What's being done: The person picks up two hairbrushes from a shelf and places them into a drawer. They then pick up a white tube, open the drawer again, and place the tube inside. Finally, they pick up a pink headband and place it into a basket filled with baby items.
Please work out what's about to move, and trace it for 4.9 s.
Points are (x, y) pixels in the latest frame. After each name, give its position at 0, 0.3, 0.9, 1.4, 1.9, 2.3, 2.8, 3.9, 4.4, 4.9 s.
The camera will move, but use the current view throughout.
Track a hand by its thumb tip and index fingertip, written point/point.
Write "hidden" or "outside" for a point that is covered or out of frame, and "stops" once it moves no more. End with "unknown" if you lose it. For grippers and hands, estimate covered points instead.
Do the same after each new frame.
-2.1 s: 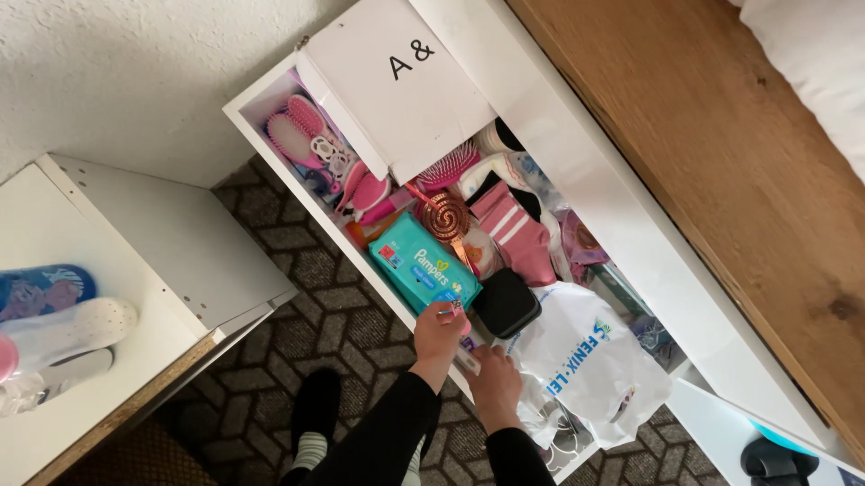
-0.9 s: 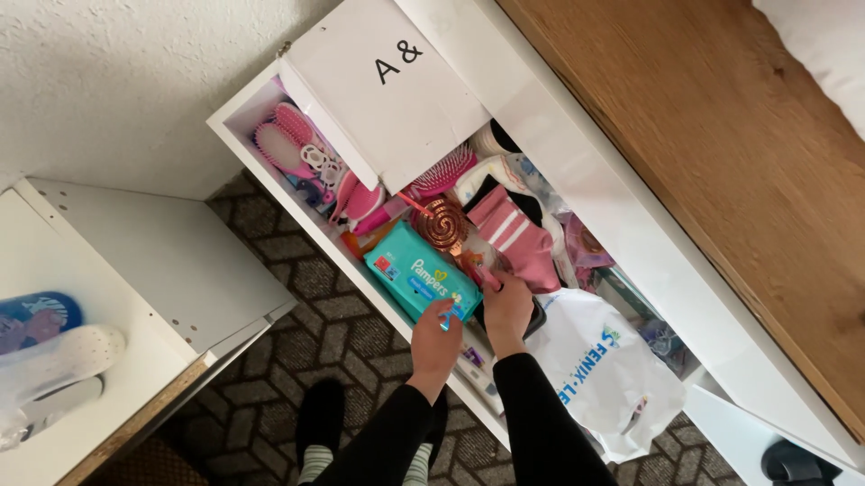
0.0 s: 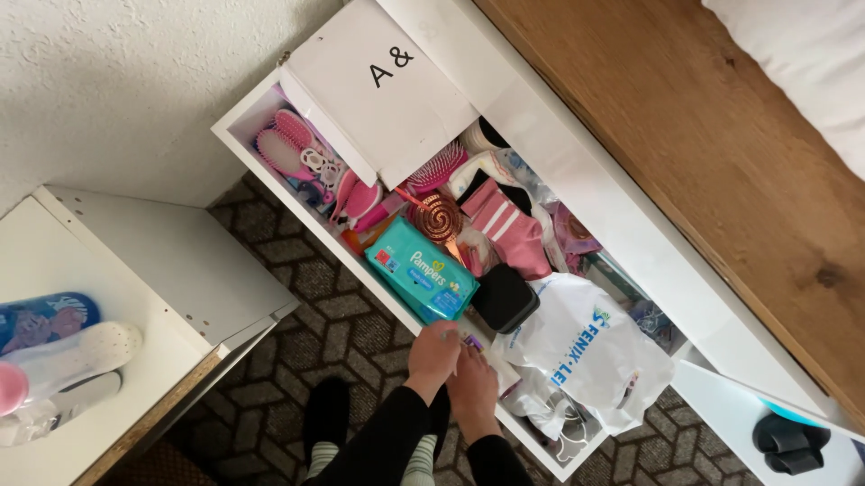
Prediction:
white drawer: (446, 277) (455, 272) (485, 219) (500, 191) (511, 162) stops
left hand: (451, 330)/(456, 325) (459, 343)/(465, 333) (508, 297)/(510, 286) (527, 285)/(532, 272) (649, 327)/(629, 320) outside unknown
right hand: (451, 370)/(458, 341) (464, 358)/(467, 336) (512, 308)/(519, 297) (555, 259)/(560, 262) (669, 316)/(616, 333) outside unknown

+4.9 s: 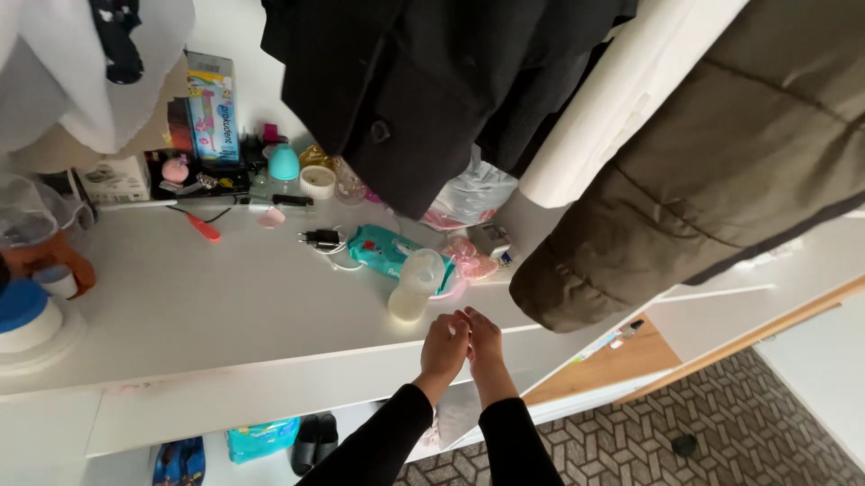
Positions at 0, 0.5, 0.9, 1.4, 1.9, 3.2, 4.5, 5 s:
pink headband with sequin ears: (466, 262) (466, 262) (467, 248) (474, 236) (475, 252) (287, 350) hidden outside
left hand: (464, 324)/(463, 322) (460, 295)/(461, 290) (457, 299)/(450, 274) (460, 314)/(458, 278) (464, 332)/(469, 294) (288, 425)/(287, 406) unknown
right hand: (472, 300)/(470, 301) (460, 270)/(459, 268) (453, 261)/(452, 257) (462, 269)/(461, 265) (476, 287)/(476, 285) (296, 433)/(295, 427) outside outside

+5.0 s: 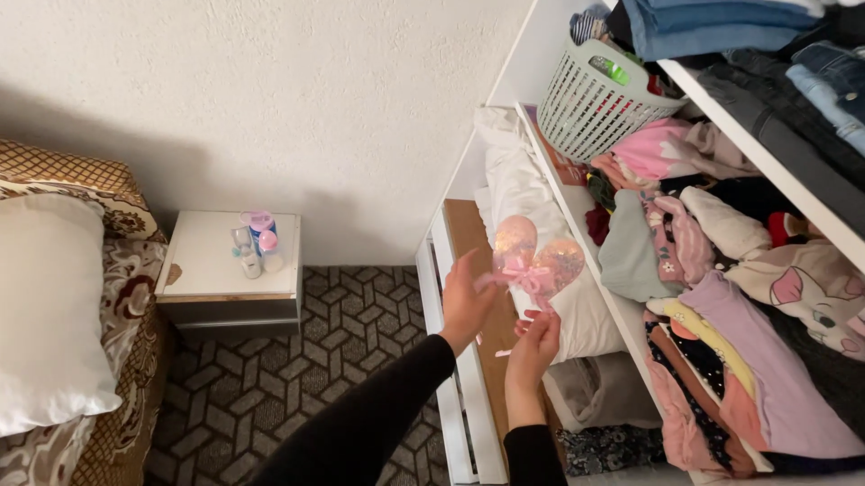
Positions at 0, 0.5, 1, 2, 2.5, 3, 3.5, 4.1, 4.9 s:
pink headband with sequin ears: (530, 279) (538, 285) (559, 408) hidden hidden hidden hidden hidden hidden
left hand: (490, 286)/(476, 250) (509, 276)/(508, 266) (525, 378)/(535, 364) outside unknown
right hand: (548, 316)/(539, 308) (547, 315)/(537, 313) (557, 430)/(533, 432) unknown

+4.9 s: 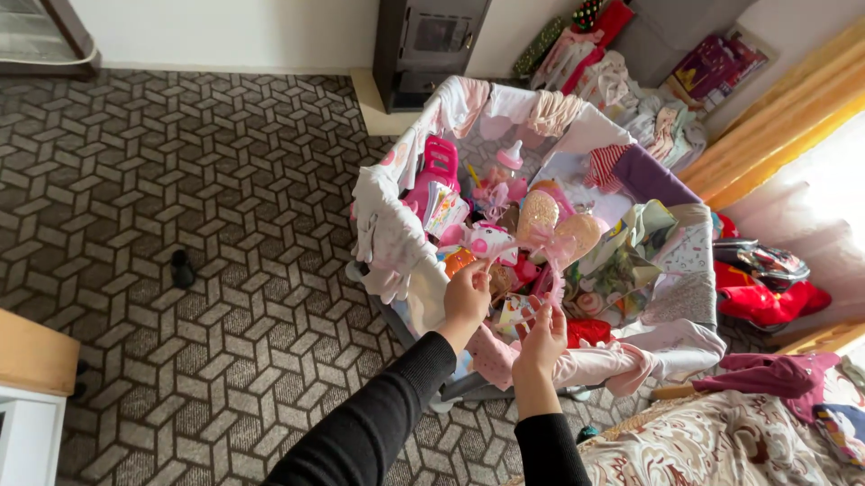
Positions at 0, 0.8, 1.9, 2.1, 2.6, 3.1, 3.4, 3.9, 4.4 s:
pink headband with sequin ears: (547, 247) (546, 171) (472, 129) (467, 141) (445, 170) (428, 182) (418, 186) hidden hidden
left hand: (486, 273)/(489, 258) (503, 193)/(504, 182) (443, 145)/(441, 133) (441, 156)/(441, 139) (430, 189)/(428, 187) (436, 192)/(432, 200) (435, 193)/(432, 201) (441, 187)/(438, 194) (432, 150)/(428, 157)
right hand: (550, 305)/(551, 296) (546, 207)/(545, 208) (467, 149)/(476, 155) (462, 162)/(468, 167) (448, 184)/(451, 186) (435, 197)/(441, 196) (428, 198)/(430, 202) (437, 215)/(433, 217) (435, 175)/(429, 175)

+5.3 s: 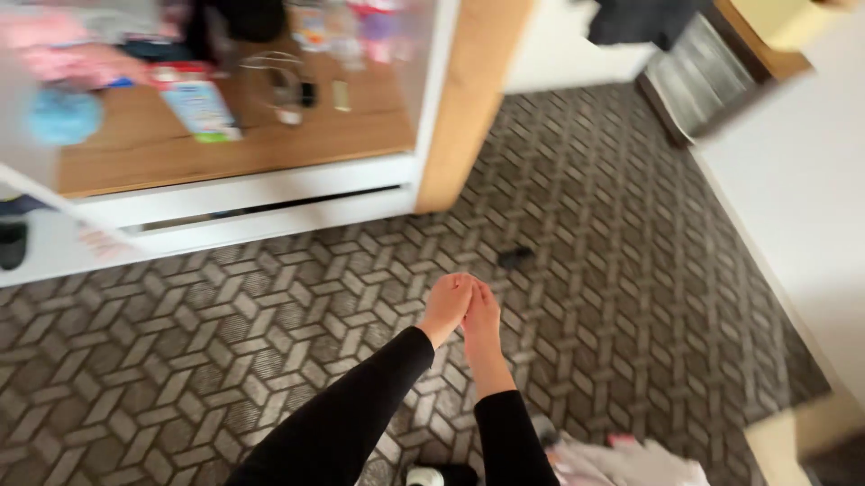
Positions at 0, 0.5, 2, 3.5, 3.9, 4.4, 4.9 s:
small clear bottle with black cap: (286, 99) (286, 99) (286, 99) (314, 94) (368, 95) (368, 93) (360, 104)
left hand: (471, 274)/(468, 271) (216, 233)/(226, 229) (199, 82)/(202, 84) (310, 82)/(302, 75) (355, 88)/(352, 83) (347, 80)/(345, 75) (300, 99)/(302, 95)
right hand: (473, 285)/(464, 279) (201, 243)/(201, 245) (238, 96)/(234, 111) (316, 70)/(307, 71) (356, 81)/(364, 75) (347, 82)/(364, 56) (300, 87)/(307, 79)

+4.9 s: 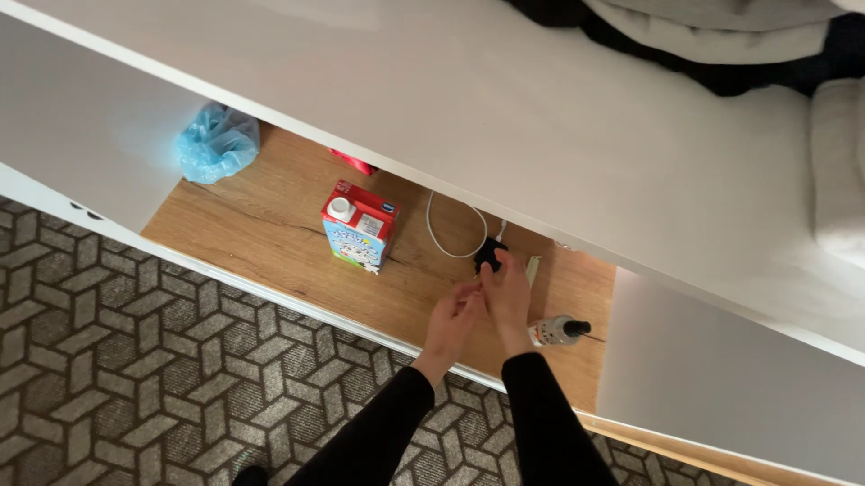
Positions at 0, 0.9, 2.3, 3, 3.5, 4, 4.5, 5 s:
black charger with white cable: (489, 255) (463, 295) (375, 380) outside outside outside outside outside
left hand: (476, 295)/(481, 283) (441, 296)/(448, 287) outside/(326, 399) unknown
right hand: (484, 263)/(498, 251) (457, 271)/(470, 269) (304, 427)/(316, 390) outside/(52, 478) outside outside (111, 341)/(144, 251) outside

